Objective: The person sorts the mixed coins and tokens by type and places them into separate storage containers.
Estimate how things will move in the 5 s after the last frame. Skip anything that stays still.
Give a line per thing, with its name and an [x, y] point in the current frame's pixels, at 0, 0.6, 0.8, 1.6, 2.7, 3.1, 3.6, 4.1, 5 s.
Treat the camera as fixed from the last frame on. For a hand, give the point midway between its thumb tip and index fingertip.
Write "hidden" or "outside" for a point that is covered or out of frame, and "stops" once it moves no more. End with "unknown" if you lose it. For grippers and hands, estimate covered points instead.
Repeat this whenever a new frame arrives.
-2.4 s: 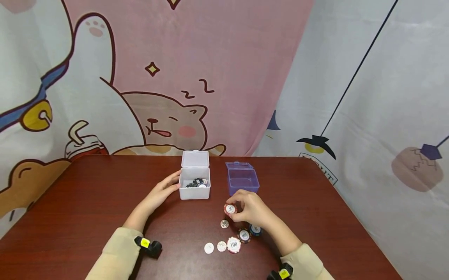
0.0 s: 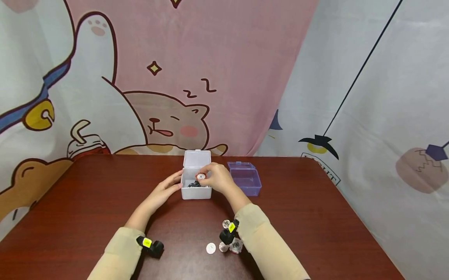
black poker chip: [246, 235] [246, 235] [246, 235] [246, 235] [246, 235] [246, 235] [245, 235] [243, 226] [227, 204]
right hand: [204, 177] [207, 177] [210, 181] [229, 209] [247, 237] [249, 239] [248, 238] [246, 229] [230, 206]

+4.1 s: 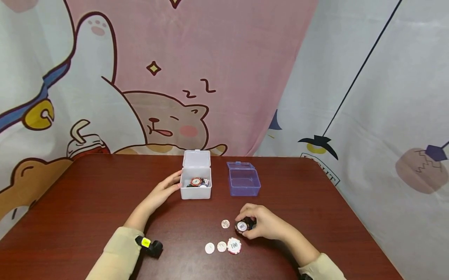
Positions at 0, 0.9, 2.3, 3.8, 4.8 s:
black poker chip: [242, 226] [226, 204] [205, 175] [202, 182] [202, 182]
right hand: [245, 229] [229, 207] [207, 176] [212, 181] [227, 212]

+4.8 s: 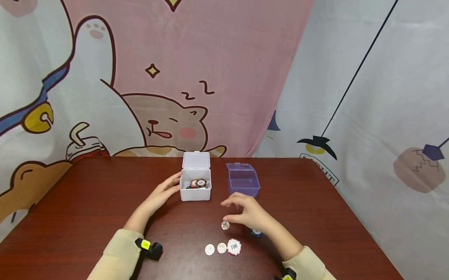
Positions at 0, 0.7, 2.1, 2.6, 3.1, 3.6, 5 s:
white 100 poker chip: [234, 247] [234, 247] [234, 245] [231, 234] [225, 217] [215, 200] [202, 179]
right hand: [227, 213] [233, 237] [236, 249] [234, 237] [226, 219] [217, 203] [204, 180]

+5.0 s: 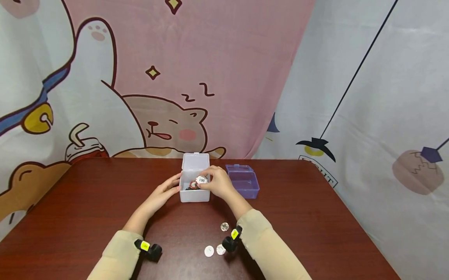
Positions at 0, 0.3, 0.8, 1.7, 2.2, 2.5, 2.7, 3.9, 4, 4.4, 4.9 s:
right hand: [203, 181] [203, 181] [203, 179] [214, 187] [227, 203] [236, 212] [241, 215] [259, 233] stops

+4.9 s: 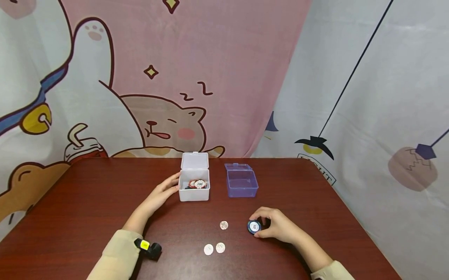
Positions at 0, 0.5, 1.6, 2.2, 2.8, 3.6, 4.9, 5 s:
blue poker chip: [254, 226] [243, 217] [216, 191] [205, 178] [200, 178] [198, 182] stops
right hand: [257, 229] [246, 219] [219, 193] [208, 180] [203, 178] [202, 178] [217, 171] [220, 170]

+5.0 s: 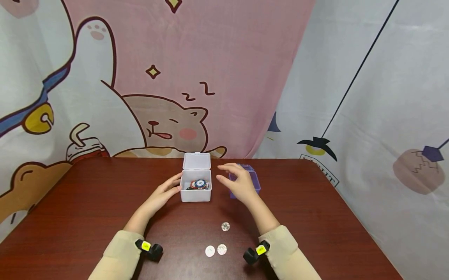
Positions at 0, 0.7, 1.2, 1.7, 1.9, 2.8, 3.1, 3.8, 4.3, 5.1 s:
left hand: [185, 180] [186, 180] [186, 180] [186, 180] [186, 180] [186, 180] [184, 178] [195, 178] [219, 201] [231, 226]
right hand: [222, 171] [250, 168] [262, 173] [266, 176] [265, 178] stops

